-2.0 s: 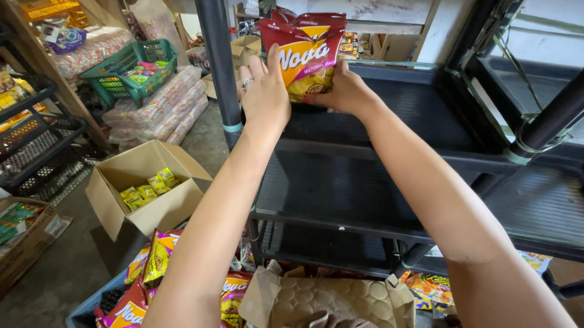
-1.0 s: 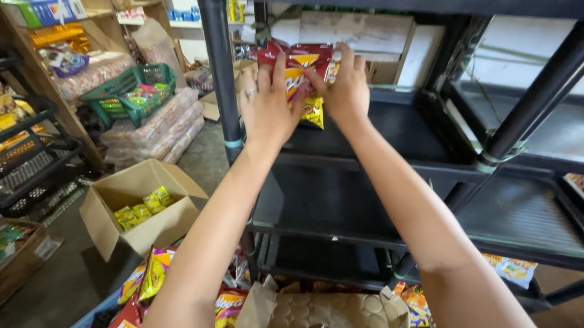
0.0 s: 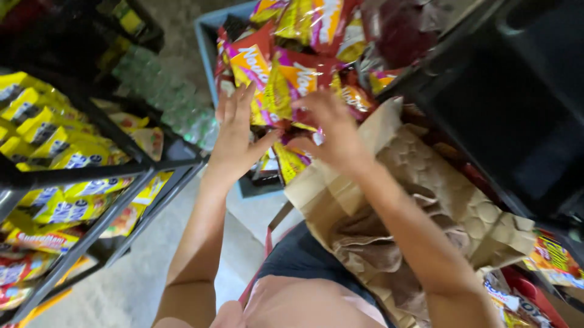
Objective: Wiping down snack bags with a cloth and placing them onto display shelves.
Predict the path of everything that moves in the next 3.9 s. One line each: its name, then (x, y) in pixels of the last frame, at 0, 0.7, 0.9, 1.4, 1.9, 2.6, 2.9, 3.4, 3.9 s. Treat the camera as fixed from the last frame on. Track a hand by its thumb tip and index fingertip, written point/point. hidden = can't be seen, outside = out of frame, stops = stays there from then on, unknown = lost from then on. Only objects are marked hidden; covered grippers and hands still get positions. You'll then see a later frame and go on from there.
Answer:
red and yellow Nova snack bag: (285, 157) (253, 142) (251, 140) (285, 121) (394, 162) (452, 159) (426, 149) (419, 149) (449, 176)
brown cloth: (383, 239) (383, 239) (383, 239) (383, 239) (383, 239) (383, 239) (421, 240) (474, 271) (460, 245)
left hand: (278, 133)/(255, 81) (243, 154)/(231, 133) (245, 156)/(235, 129) (265, 162)/(278, 139) (371, 234)/(379, 213) (426, 198)/(419, 187) (416, 175)/(390, 152) (404, 174)/(392, 156) (416, 211)/(428, 191)
right hand: (286, 143)/(293, 103) (255, 161)/(251, 131) (253, 157)/(247, 128) (330, 117)/(322, 100) (416, 194)/(410, 175) (476, 245)/(490, 214) (415, 222)/(427, 199) (512, 273)/(483, 261) (421, 230)/(425, 208)

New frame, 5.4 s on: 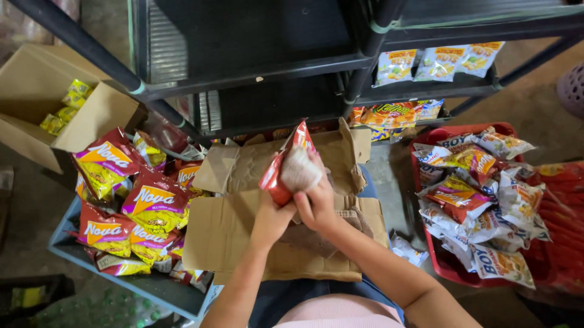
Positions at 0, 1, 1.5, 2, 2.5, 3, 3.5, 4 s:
red and yellow Nova snack bag: (285, 167) (280, 173) (279, 169) (280, 173) (293, 179) (286, 168) (282, 170) (289, 172)
brown cloth: (308, 182) (308, 187) (320, 179) (324, 175) (331, 191) (299, 190) (294, 185) (311, 183)
left hand: (301, 205)/(287, 182) (297, 208)/(295, 212) (301, 200)/(279, 192) (275, 196)/(259, 184) (280, 211)/(258, 146) (289, 187)/(273, 145) (285, 193)/(274, 180) (291, 189)/(278, 162)
right hand: (299, 195)/(288, 176) (299, 184)/(289, 172) (309, 184)/(299, 178) (309, 167)/(303, 156) (315, 176)/(327, 174) (275, 200)/(274, 165) (276, 182)/(270, 165) (325, 146)/(304, 139)

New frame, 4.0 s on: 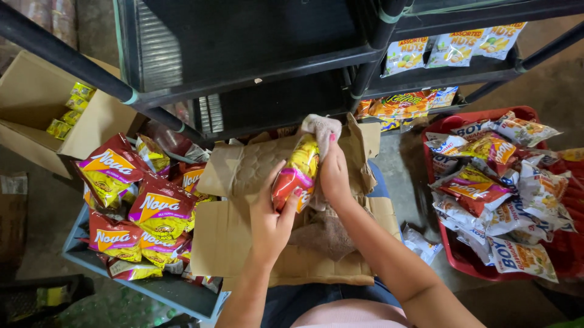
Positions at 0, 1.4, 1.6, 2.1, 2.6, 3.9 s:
red and yellow Nova snack bag: (297, 175) (266, 180) (273, 185) (280, 189) (281, 194) (287, 204)
brown cloth: (321, 182) (334, 192) (309, 206) (309, 201) (315, 198) (330, 195)
left hand: (299, 193)/(285, 164) (268, 221)/(242, 194) (239, 180)/(257, 176) (253, 180)/(266, 186) (266, 184)/(278, 181) (276, 193)/(277, 212)
right hand: (334, 144)/(313, 136) (328, 171)/(333, 126) (276, 197)/(281, 184) (275, 197)/(286, 190) (279, 170)/(296, 172) (291, 173)/(292, 168)

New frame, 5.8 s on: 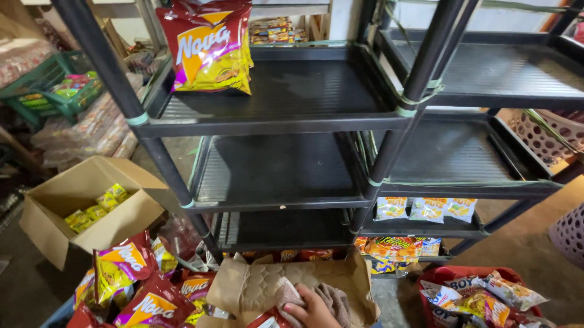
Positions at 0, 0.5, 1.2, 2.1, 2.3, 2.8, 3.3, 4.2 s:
red and yellow Nova snack bag: hidden hidden (281, 290) (289, 275) (290, 281) stops
brown cloth: (312, 301) (315, 301) (323, 289) (342, 305) (342, 307) (341, 303) (352, 302) (356, 304)
right hand: (286, 310)/(287, 298) (294, 299)/(295, 289) (315, 268)/(309, 263) (288, 295)/(294, 288) (290, 290)/(299, 282) (285, 302)/(289, 294) (307, 264)/(310, 261) (308, 269)/(312, 266)

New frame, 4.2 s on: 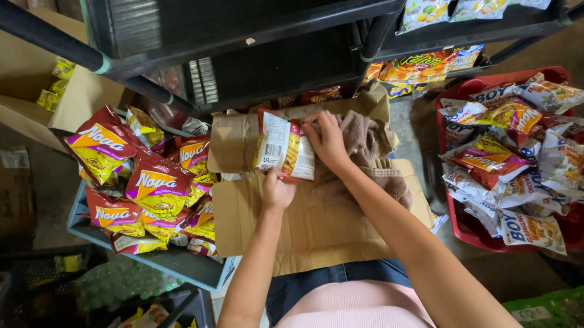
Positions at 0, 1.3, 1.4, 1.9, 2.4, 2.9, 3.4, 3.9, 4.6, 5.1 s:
red and yellow Nova snack bag: (286, 146) (291, 147) (290, 147) (283, 145) (291, 156) (294, 153) (285, 147) (292, 152) (282, 146) (286, 150)
brown cloth: (363, 153) (354, 146) (353, 143) (354, 146) (356, 152) (352, 151) (358, 153) stops
left hand: (284, 172)/(289, 150) (294, 171)/(296, 158) (293, 170)/(294, 159) (289, 174)/(292, 165) (295, 175)/(297, 163) (295, 176)/(296, 171) (286, 178)/(286, 176) (289, 174)/(294, 162) (276, 170)/(274, 167) (279, 171)/(288, 157)
right hand: (303, 127)/(308, 123) (277, 116)/(282, 109) (283, 114)/(287, 107) (264, 156)/(270, 148) (269, 132)/(276, 124) (289, 116)/(290, 112) (279, 165)/(281, 157) (286, 123)/(291, 118) (274, 172)/(282, 165) (293, 129)/(297, 124)

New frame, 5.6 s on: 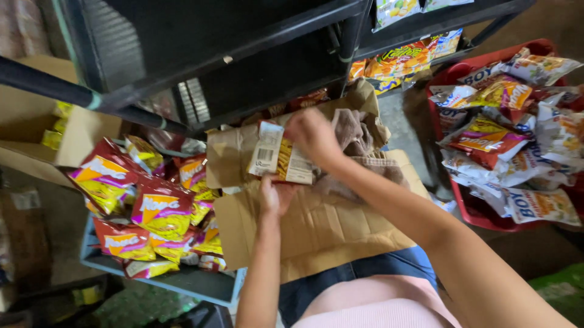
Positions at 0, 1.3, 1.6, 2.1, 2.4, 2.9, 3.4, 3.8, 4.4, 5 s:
red and yellow Nova snack bag: (282, 155) (286, 153) (282, 148) (289, 158) (291, 153) (281, 149) (282, 153) (278, 153) (266, 170) (282, 150)
brown cloth: (354, 150) (353, 146) (337, 144) (343, 142) (351, 142) (357, 147) (355, 144) (349, 139) (352, 155) (352, 155)
left hand: (276, 173)/(283, 162) (282, 174)/(290, 160) (285, 172)/(291, 163) (289, 175)/(300, 160) (291, 175)/(300, 163) (281, 175)/(286, 165) (281, 176)/(287, 163) (278, 181)/(278, 164) (268, 192)/(277, 176) (276, 179)/(232, 157)
right hand: (293, 126)/(297, 128) (288, 118)/(290, 113) (255, 170)/(258, 161) (263, 130)/(268, 122) (282, 119)/(287, 113) (279, 161)/(282, 156) (291, 126)/(295, 121) (304, 110)/(304, 109) (300, 170)/(284, 151) (318, 152)/(315, 153)

